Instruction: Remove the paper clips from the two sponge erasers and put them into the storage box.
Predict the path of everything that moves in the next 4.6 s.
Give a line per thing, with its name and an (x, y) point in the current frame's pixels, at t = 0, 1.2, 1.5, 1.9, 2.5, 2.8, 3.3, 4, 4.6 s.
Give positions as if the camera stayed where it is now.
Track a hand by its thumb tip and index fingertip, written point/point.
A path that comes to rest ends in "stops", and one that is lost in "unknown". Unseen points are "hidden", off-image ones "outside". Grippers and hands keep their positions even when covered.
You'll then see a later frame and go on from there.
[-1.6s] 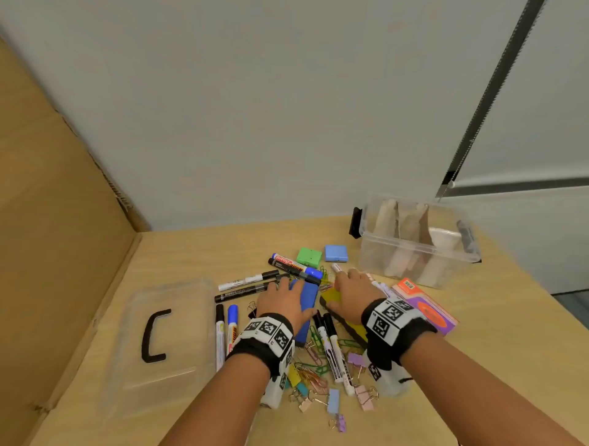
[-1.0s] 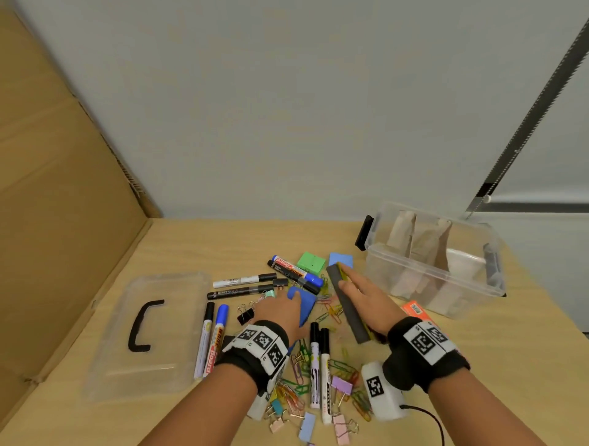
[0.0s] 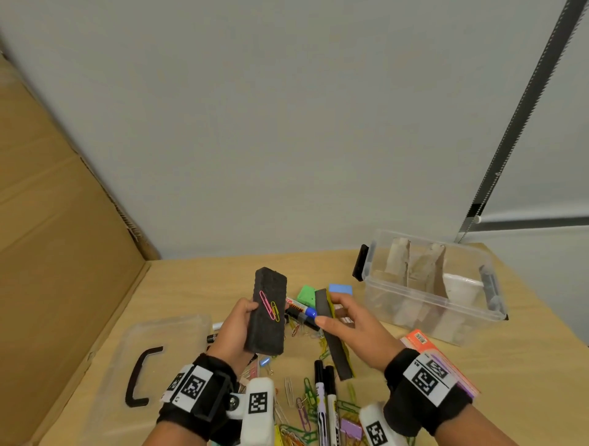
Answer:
blue sponge eraser: (267, 311) (283, 304) (266, 308) (263, 331) (274, 329) (264, 331) (250, 330) (256, 323) (250, 326)
yellow sponge eraser: (334, 333) (303, 345) (321, 359) (341, 335) (296, 329) (285, 330) (271, 326) (275, 321) (271, 323)
left hand: (255, 303)/(277, 305) (273, 299)/(292, 304) (253, 301)/(273, 303) (251, 323)/(268, 320) (282, 319)/(297, 308) (280, 319)/(286, 303) (266, 314)/(274, 303) (275, 316)/(277, 305) (269, 318)/(270, 301)
right hand: (318, 319)/(318, 297) (296, 374)/(291, 320) (315, 381)/(306, 338) (339, 299)/(329, 306) (301, 291)/(289, 286) (288, 303)/(293, 286) (287, 332)/(283, 324) (286, 328)/(284, 319) (311, 338)/(304, 332)

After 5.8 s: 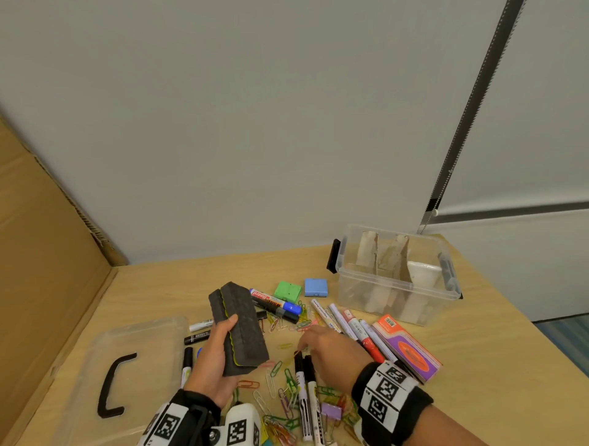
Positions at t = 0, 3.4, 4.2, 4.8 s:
blue sponge eraser: (222, 329) (244, 330) (305, 284) (282, 303)
yellow sponge eraser: (244, 326) (264, 323) (327, 276) (382, 211)
left hand: (236, 316)/(246, 309) (262, 314)/(257, 302) (326, 282)/(301, 255) (306, 304)/(284, 279)
right hand: (317, 347)/(298, 345) (367, 255)/(343, 249) (312, 263)/(311, 252) (372, 212)/(382, 179)

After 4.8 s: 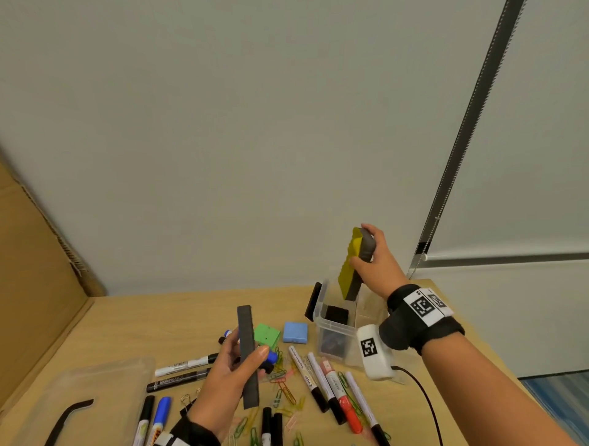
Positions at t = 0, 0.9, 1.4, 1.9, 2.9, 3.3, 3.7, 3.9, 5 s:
blue sponge eraser: (248, 356) (230, 362) (236, 369) (306, 321) (320, 309) (332, 301) (350, 290) (353, 285) (337, 315)
yellow sponge eraser: (356, 263) (335, 302) (337, 310) (342, 307) (338, 312) (349, 307) hidden hidden hidden
left hand: (268, 362)/(255, 326) (244, 351)/(238, 331) (248, 352)/(247, 341) (316, 313)/(303, 295) (329, 307)/(321, 281) (345, 300)/(329, 276) (354, 299)/(334, 280) (357, 294)/(344, 276) (345, 295)/(347, 282)
right hand: (351, 259)/(362, 227) (347, 307)/(346, 284) (347, 315)/(335, 287) (343, 293)/(338, 288) (352, 313)/(349, 294) (364, 278)/(351, 275) (413, 303)/(418, 287) (412, 310)/(417, 290) (411, 310)/(413, 291)

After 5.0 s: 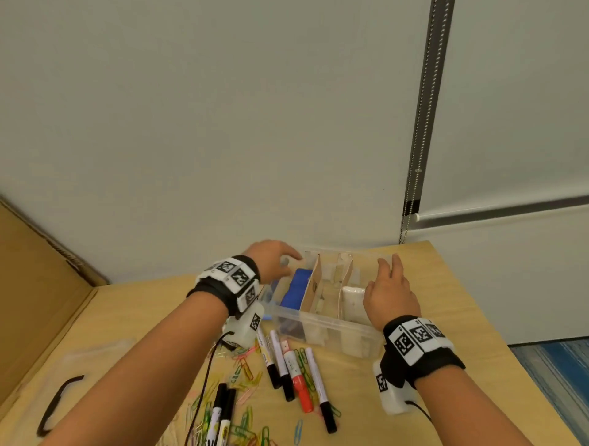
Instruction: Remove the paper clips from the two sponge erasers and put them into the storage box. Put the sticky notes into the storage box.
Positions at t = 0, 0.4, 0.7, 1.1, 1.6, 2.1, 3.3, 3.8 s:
small light blue block: (262, 309) (262, 309) (262, 309) hidden hidden hidden (315, 288) (294, 298)
small green block: (229, 314) (229, 314) (229, 314) (234, 316) (222, 307) (169, 323) (166, 327) (158, 330)
left hand: (293, 273)/(301, 258) (179, 330)/(191, 317) (193, 338)/(201, 316) (222, 321)/(239, 301) (216, 309)/(223, 299) (165, 327)/(172, 312) (163, 334)/(173, 317) (158, 337)/(166, 324)
right hand: (373, 282)/(381, 260) (368, 281)/(382, 255) (256, 307)/(252, 294) (242, 322)/(247, 287) (254, 322)/(257, 308) (246, 336)/(248, 315) (323, 300)/(332, 282) (290, 263)/(293, 257)

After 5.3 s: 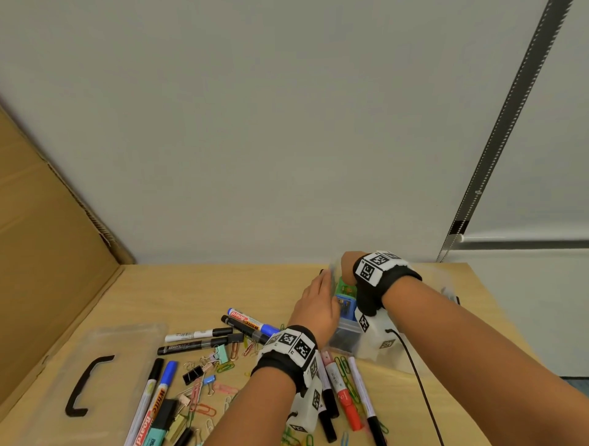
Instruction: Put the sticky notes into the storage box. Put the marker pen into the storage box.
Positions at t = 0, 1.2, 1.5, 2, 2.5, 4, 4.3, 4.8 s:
white marker with black cap: (325, 421) (315, 403) (307, 393) (271, 359) (280, 363) (300, 343) (306, 342) (390, 315)
white marker with red cap: (341, 390) (341, 390) (342, 392) (332, 380) hidden hidden (384, 319) (384, 319)
white marker with black cap: (365, 398) (358, 389) (337, 371) (325, 372) (385, 274) (382, 293) (382, 298) (381, 307)
left hand: (337, 295)/(330, 268) (301, 394)/(318, 392) (304, 383)/(313, 379) (270, 364)/(283, 348) (278, 367)/(294, 355) (295, 348)/(311, 337) (303, 346)/(320, 336) (374, 308)/(384, 298)
right hand: (353, 290)/(355, 266) (361, 413)/(371, 406) (345, 390)/(357, 386) (336, 394)/(348, 392) (386, 292)/(393, 299) (382, 295)/(391, 292) (423, 296)/(417, 288) (444, 326)/(456, 297)

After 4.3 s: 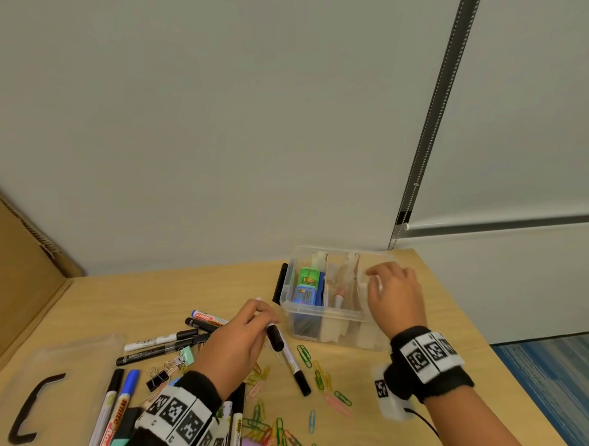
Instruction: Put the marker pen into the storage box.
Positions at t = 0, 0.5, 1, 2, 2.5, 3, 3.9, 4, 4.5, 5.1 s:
white marker with black cap: (270, 328) (347, 298) (344, 299) hidden hidden hidden hidden hidden hidden hidden
white marker with black cap: (294, 367) (294, 367) (294, 367) (279, 349) (348, 273) hidden hidden hidden hidden hidden
white marker with black cap: (337, 282) (337, 289) (337, 297) hidden hidden hidden hidden hidden hidden hidden
thick marker with blue cap: (212, 319) (212, 319) (212, 319) (231, 329) (226, 316) (230, 325) (264, 293) (262, 299) (289, 303) (346, 306)
black marker: (204, 326) (204, 326) (204, 326) (227, 318) (238, 314) (244, 324) (348, 258) (344, 275) (328, 293) hidden
left hand: (267, 333)/(283, 322) (333, 293)/(341, 284) (303, 286)/(310, 285) (221, 329)/(233, 322) (223, 320)/(238, 308) (229, 331)/(246, 316) (273, 303)/(278, 284) (272, 310)/(276, 287) (288, 315)/(313, 301) (344, 291)/(335, 293)
right hand: (373, 276)/(368, 270) (392, 302)/(401, 276) (387, 305)/(396, 278) (292, 357)/(287, 350) (338, 280)/(348, 265) (334, 272)/(337, 273) (355, 259)/(353, 249) (342, 272)/(339, 267) (383, 294)/(394, 274) (387, 300)/(405, 277)

